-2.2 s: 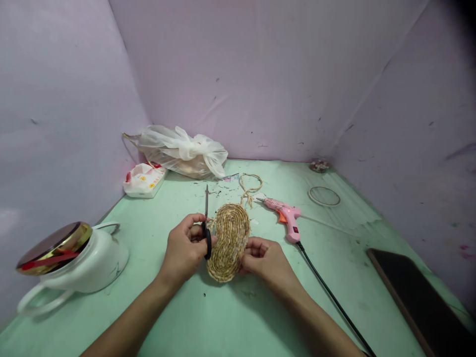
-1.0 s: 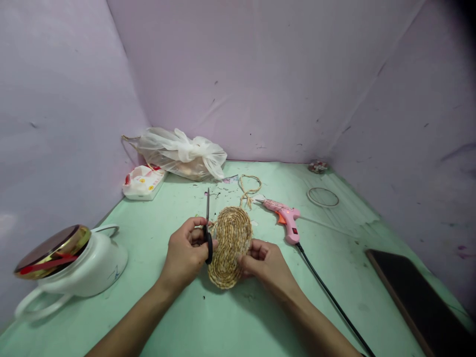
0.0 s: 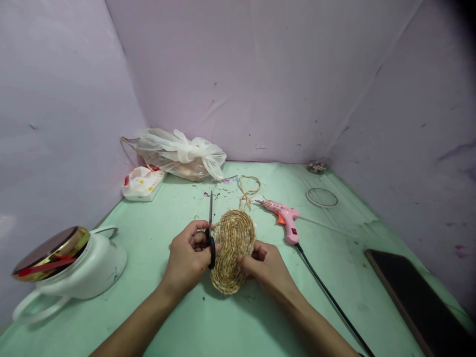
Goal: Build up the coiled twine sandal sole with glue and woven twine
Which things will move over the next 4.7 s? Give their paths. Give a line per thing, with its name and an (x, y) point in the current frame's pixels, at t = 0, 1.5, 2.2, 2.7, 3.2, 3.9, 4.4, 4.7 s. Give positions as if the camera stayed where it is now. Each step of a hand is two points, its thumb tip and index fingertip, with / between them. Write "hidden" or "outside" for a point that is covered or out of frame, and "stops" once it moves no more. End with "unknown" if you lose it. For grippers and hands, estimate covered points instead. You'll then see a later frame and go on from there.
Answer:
coiled twine sandal sole: (232, 252) (240, 268) (265, 237) (264, 240) (245, 268) (236, 277) (236, 278) (236, 267)
black-handled scissors: (210, 231) (222, 245) (239, 267) (234, 265) (190, 216) (187, 225) stops
loose length of braided twine: (245, 198) (245, 198) (245, 198) (245, 198) (245, 198) (245, 198) (245, 198) (239, 211)
left hand: (221, 248)/(211, 229) (230, 263)/(225, 243) (241, 295)/(247, 279) (232, 288)/(239, 268) (189, 228)/(185, 211) (234, 254)/(231, 263) (233, 252)/(222, 265) (233, 263)/(228, 263)
right hand: (238, 259)/(241, 259) (249, 239)/(245, 226) (281, 228)/(280, 221) (287, 223)/(285, 217) (261, 228)/(258, 228) (252, 237)/(248, 236) (252, 239)/(251, 237) (253, 231)/(249, 225)

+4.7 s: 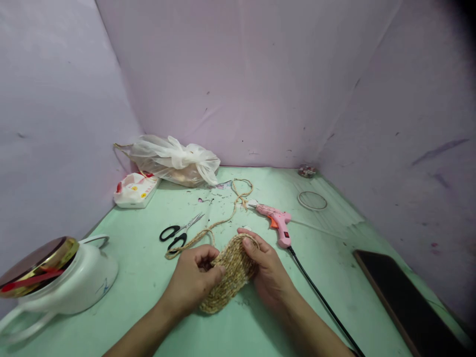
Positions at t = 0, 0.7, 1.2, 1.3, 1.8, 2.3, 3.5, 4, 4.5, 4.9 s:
coiled twine sandal sole: (230, 273) (208, 258) (205, 264) (207, 264) (211, 267) (212, 267) stops
pink hot glue gun: (277, 219) (283, 209) (265, 254) (268, 255) (263, 257) (263, 257) (270, 224) stops
loose length of braided twine: (231, 217) (221, 214) (225, 215) (225, 215) (226, 216) (227, 216) (229, 215) stops
left hand: (227, 269)/(222, 270) (211, 251)/(203, 254) (208, 242)/(205, 256) (208, 243)/(203, 257) (208, 245)/(203, 261) (208, 247)/(205, 261) (215, 251)/(215, 263) (220, 246)/(215, 256) (220, 251)/(212, 258) (217, 252)/(207, 257)
right hand: (246, 236)/(242, 230) (272, 234)/(270, 220) (264, 274)/(257, 268) (264, 274)/(257, 268) (261, 273)/(255, 277) (258, 276)/(243, 250) (229, 254)/(227, 222) (222, 256)/(219, 241) (224, 255)/(221, 244) (224, 258)/(221, 246)

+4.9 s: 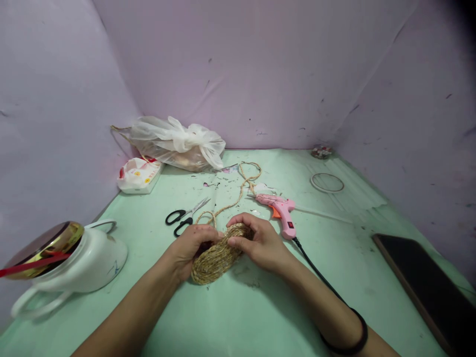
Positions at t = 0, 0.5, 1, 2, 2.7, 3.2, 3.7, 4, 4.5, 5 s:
coiled twine sandal sole: (219, 255) (220, 253) (233, 239) (232, 242) (232, 242) (235, 239) (234, 240) (234, 239) (236, 246) (237, 251)
left hand: (225, 236)/(213, 241) (225, 233)/(217, 230) (232, 253)/(231, 229) (230, 254)/(234, 237) (230, 255)/(236, 240) (231, 254)/(234, 249) (230, 254)/(233, 248) (231, 254)/(234, 248) (223, 260)/(239, 235) (226, 266)/(243, 241)
right hand: (231, 242)/(228, 230) (232, 239)/(229, 228) (242, 227)/(242, 217) (241, 228)/(238, 220) (244, 253)/(232, 253) (244, 253)/(233, 255) (243, 256)/(230, 243) (242, 253)/(229, 243) (252, 225)/(240, 221) (264, 239)/(248, 229)

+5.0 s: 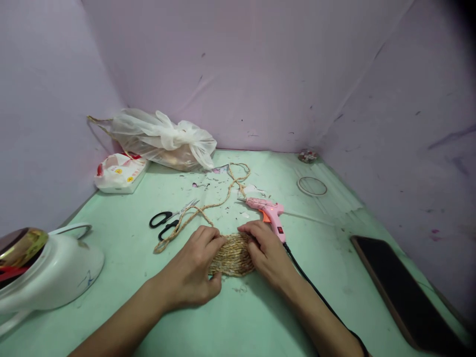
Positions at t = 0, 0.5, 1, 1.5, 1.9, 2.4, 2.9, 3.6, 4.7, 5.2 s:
coiled twine sandal sole: (226, 256) (226, 257) (227, 257) (228, 257) (227, 255) (229, 246) (229, 245) (241, 250) (227, 250) (221, 254)
black-handled scissors: (173, 218) (173, 218) (173, 218) (173, 218) (173, 218) (173, 218) (173, 218) (173, 218) (208, 236) (200, 225)
left hand: (214, 272)/(232, 246) (214, 271)/(233, 246) (214, 270)/(232, 247) (214, 269)/(233, 246) (213, 268)/(231, 244) (214, 260)/(229, 235) (217, 259)/(227, 231) (162, 226)/(168, 222) (221, 248)/(211, 236) (211, 240)/(200, 223)
right hand: (253, 243)/(238, 233) (250, 244)/(234, 240) (251, 244)/(235, 233) (252, 245)/(242, 219) (250, 241)/(245, 217) (251, 234)/(251, 210) (248, 236)/(254, 207) (248, 231)/(251, 218) (220, 297)/(197, 306) (236, 253)/(218, 240)

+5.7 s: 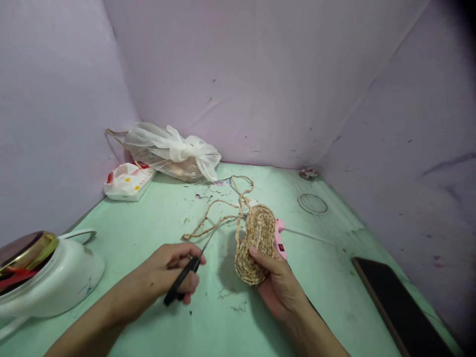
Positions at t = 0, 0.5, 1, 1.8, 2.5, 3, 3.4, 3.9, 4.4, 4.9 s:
black-handled scissors: (193, 263) (221, 283) (227, 272) (222, 271) (223, 270) (224, 274) (225, 273) (226, 277) (224, 275) (225, 272)
left hand: (200, 278)/(206, 266) (217, 313)/(228, 291) (218, 298)/(233, 283) (217, 294)/(227, 295) (213, 296)/(216, 296) (219, 306)/(225, 297) (227, 300)/(225, 300) (221, 299)/(233, 274) (223, 299)/(228, 298) (223, 300)/(230, 296)
right hand: (253, 247)/(252, 230) (255, 248)/(251, 232) (257, 248)/(256, 242) (251, 251)/(253, 234) (252, 251)/(259, 234) (250, 255)/(256, 239) (251, 256)/(258, 247) (252, 252)/(258, 236) (252, 255)/(260, 242) (249, 259)/(256, 246)

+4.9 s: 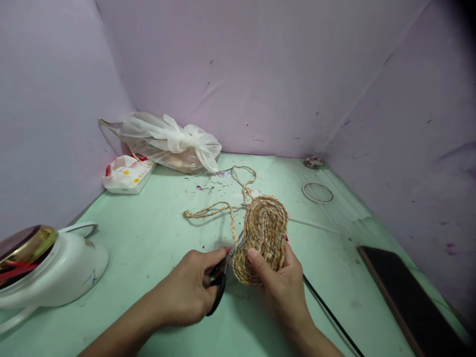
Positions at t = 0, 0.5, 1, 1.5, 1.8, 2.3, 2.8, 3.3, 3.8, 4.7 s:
coiled twine sandal sole: (262, 240) (269, 236) (257, 242) (247, 249) (239, 263) (216, 253) (214, 257) (207, 245) (219, 254) (194, 251)
black-handled scissors: (226, 263) (224, 260) (173, 210) (154, 205) (151, 212) stops
pink hot glue gun: (276, 218) (276, 218) (276, 218) (276, 218) (276, 218) (276, 218) (276, 218) (270, 217) (259, 217) (285, 233)
loose length of braided twine: (228, 206) (228, 206) (216, 197) (212, 187) stops
left hand: (225, 289)/(231, 285) (229, 288)/(234, 282) (170, 220)/(168, 213) (158, 209)/(149, 212) (198, 241)/(203, 216) (198, 260)/(200, 268) (210, 263)/(211, 268) (202, 253)/(208, 246) (228, 275)/(223, 248) (201, 238)/(209, 237)
right hand: (250, 250)/(258, 236) (258, 243)/(265, 225) (252, 243)/(254, 230) (244, 251)/(240, 242) (244, 264)/(233, 258) (242, 245)/(235, 244) (232, 244)/(228, 246) (273, 234)/(277, 235) (235, 234)/(241, 236) (279, 253)/(264, 257)

